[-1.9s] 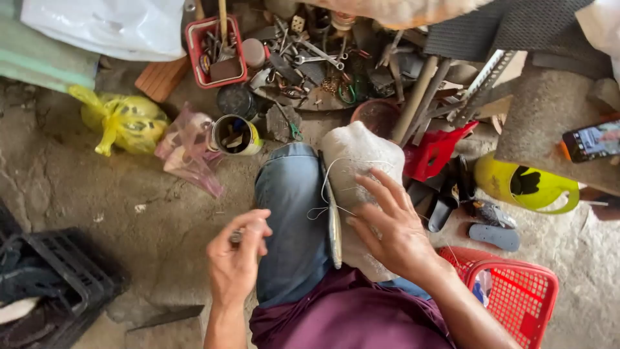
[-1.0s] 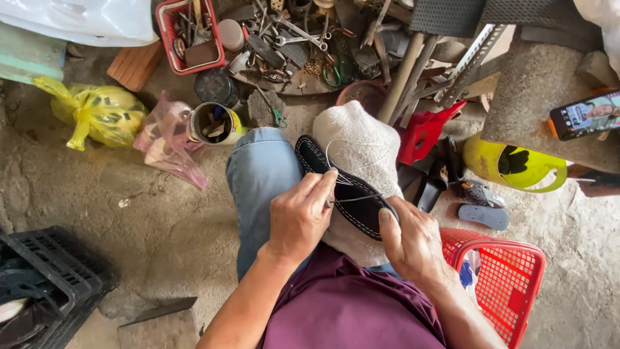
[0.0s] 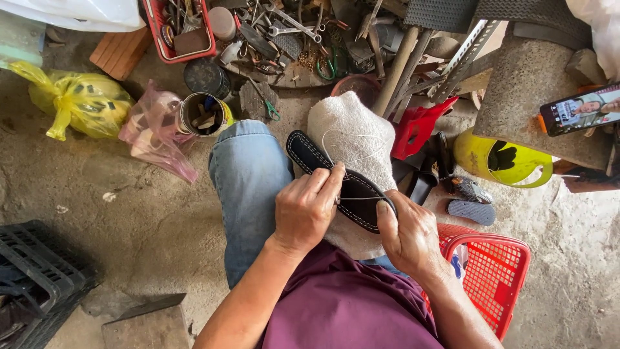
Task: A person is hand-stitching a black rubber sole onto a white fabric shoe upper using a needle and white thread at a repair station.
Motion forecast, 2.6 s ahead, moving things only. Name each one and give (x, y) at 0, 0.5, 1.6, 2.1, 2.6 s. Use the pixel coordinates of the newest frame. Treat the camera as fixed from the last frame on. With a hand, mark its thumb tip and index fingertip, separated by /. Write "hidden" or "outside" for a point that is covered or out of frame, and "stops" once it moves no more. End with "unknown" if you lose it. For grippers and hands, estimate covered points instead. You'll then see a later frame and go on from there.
black shoe sole with white stitching: (341, 182) (341, 181) (319, 184) (324, 182) (340, 177)
stitching awl: (336, 200) (149, 289) (300, 217) (308, 216) (324, 204)
white thread: (341, 171) (264, 217) (345, 188) (327, 192) (271, 214)
left hand: (335, 178)/(343, 166) (173, 283)/(182, 280) (325, 209)/(328, 197) (327, 207)/(332, 197) (341, 195)/(346, 187)
right hand: (384, 204)/(384, 216) (386, 204)/(388, 216) (431, 179)/(420, 194) (348, 258)/(357, 187) (376, 240)/(369, 199)

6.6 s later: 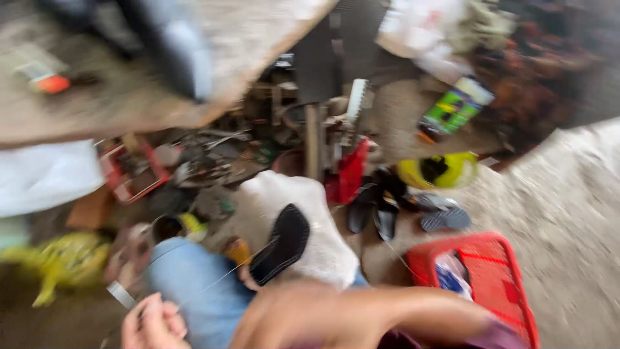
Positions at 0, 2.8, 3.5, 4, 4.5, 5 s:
black shoe sole with white stitching: (281, 244) (281, 244) (278, 239) (264, 237) (254, 244) (259, 248)
stitching awl: (131, 304) (118, 319) (196, 302) (265, 278) (250, 295) (253, 298)
white thread: (237, 268) (204, 282) (237, 256) (232, 263) stops
left hand: (157, 302)/(158, 297) (135, 311)/(141, 309) (203, 292)/(211, 272) (279, 277)/(266, 249) (277, 286)/(260, 270) (284, 293)/(262, 273)

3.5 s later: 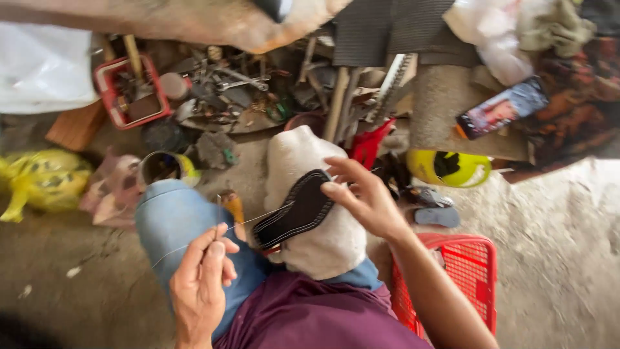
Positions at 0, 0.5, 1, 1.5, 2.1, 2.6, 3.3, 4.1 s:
black shoe sole with white stitching: (295, 210) (281, 205) (270, 210) (272, 215) (290, 209) (303, 206) (307, 208) (304, 211)
stitching awl: (204, 257) (280, 249) (261, 262) (265, 266) (282, 257) (275, 259) (303, 237) (307, 228)
left hand: (214, 248)/(223, 229) (296, 251)/(285, 219) (291, 260)/(274, 239) (297, 269)/(277, 242) (297, 264)/(293, 241) (283, 274)/(277, 243) (302, 255)/(306, 231) (298, 250)/(306, 223)
right hand: (325, 189)/(323, 167) (316, 246)/(321, 228) (307, 248)/(293, 236) (325, 247)/(318, 249) (332, 222)/(318, 211) (343, 219)/(337, 222) (343, 216)/(336, 219) (337, 229)/(336, 219)

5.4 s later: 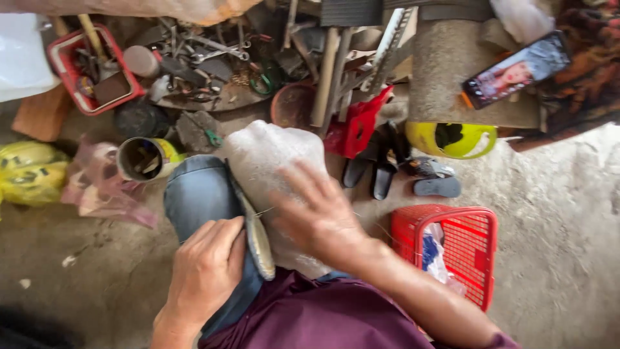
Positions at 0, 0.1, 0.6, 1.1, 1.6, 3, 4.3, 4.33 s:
black shoe sole with white stitching: (249, 218) (253, 221) (250, 225) (246, 234) (246, 231) (271, 210) (269, 215) (269, 215)
stitching awl: hidden hidden hidden (192, 258) (214, 263) (266, 231) (243, 256) (245, 254)
white thread: (263, 211) (266, 222) (256, 225) (215, 238) (235, 230) (261, 203) (265, 214) (265, 214)
left hand: (236, 233)/(242, 226) (242, 231)/(243, 226) (235, 235)/(240, 225) (220, 255)/(187, 270) (249, 250)/(227, 245) (258, 214)/(258, 211) (240, 234)/(254, 229) (240, 232)/(254, 222)
right hand: (285, 211)/(283, 199) (284, 229)/(279, 230) (264, 230)/(256, 219) (275, 234)/(259, 213) (259, 340)/(258, 278) (306, 233)/(304, 231) (300, 240)/(298, 226) (300, 241)/(298, 225)

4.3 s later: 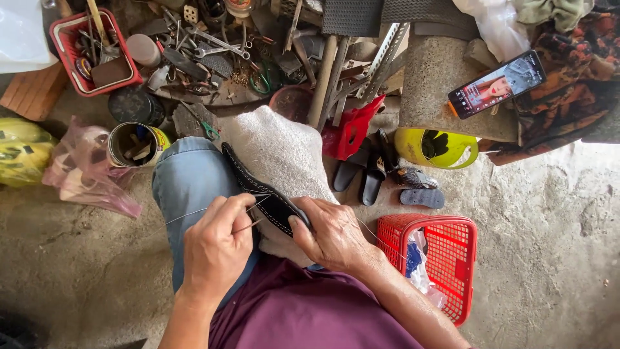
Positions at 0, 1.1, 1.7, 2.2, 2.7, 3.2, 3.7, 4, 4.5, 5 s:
black shoe sole with white stitching: (265, 194) (255, 197) (254, 202) (255, 197) (263, 193) stops
stitching awl: (239, 230) hidden (259, 247) (265, 249) (279, 246) (276, 247) (275, 247) (277, 247) (269, 250) (264, 250)
white thread: (259, 199) (209, 233) (221, 235) (214, 236) stops
left hand: (235, 207)/(250, 199) (72, 313)/(63, 309) (254, 237)/(263, 218) (263, 228)/(264, 206) (274, 227)/(271, 200) (275, 226)/(274, 198) (276, 226)/(277, 200) (276, 224)/(277, 199) (276, 226)/(275, 200) (273, 228)/(272, 202)
right hand: (294, 219)/(292, 207) (267, 246)/(278, 209) (332, 194)/(333, 193) (293, 244)/(284, 193) (305, 237)/(301, 221) (394, 155)/(398, 146) (490, 96)/(550, 55) (533, 76)/(543, 57) (314, 204)/(304, 175) (360, 212)/(366, 240)

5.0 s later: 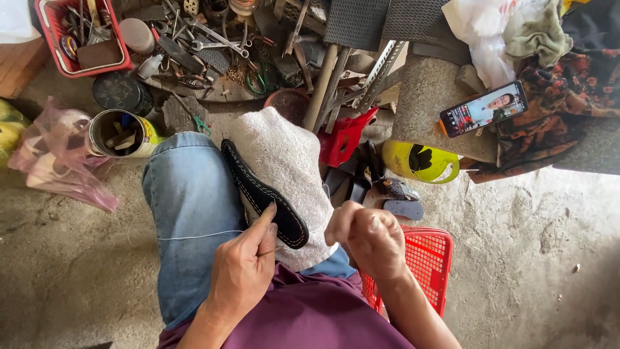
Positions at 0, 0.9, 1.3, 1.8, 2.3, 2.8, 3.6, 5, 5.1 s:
black shoe sole with white stitching: (263, 194) (279, 185) (281, 184) (280, 184) (266, 187) (253, 193) (247, 206) (271, 191) (271, 189)
stitching awl: (262, 254) (280, 206) (291, 193) (285, 195) (269, 202) (247, 205) hidden (257, 230) (270, 221)
white thread: (205, 235) (205, 235) (205, 235) (205, 235) (205, 235) (205, 235) (253, 214) (271, 199) (275, 197)
left hand: (272, 232)/(273, 205) (268, 229)/(278, 200) (278, 218)/(290, 188) (271, 223)/(284, 192) (250, 224)/(275, 196) (234, 218)/(246, 196) (238, 223)/(233, 213) (274, 213)/(268, 203) (276, 204)/(277, 196)
right hand: (367, 222)/(369, 250) (319, 196)/(314, 202) (322, 196)/(317, 203) (316, 207)/(315, 195) (288, 220)/(291, 197) (281, 236)/(277, 206) (270, 216)/(263, 203) (305, 214)/(315, 229) (302, 218)/(309, 231)

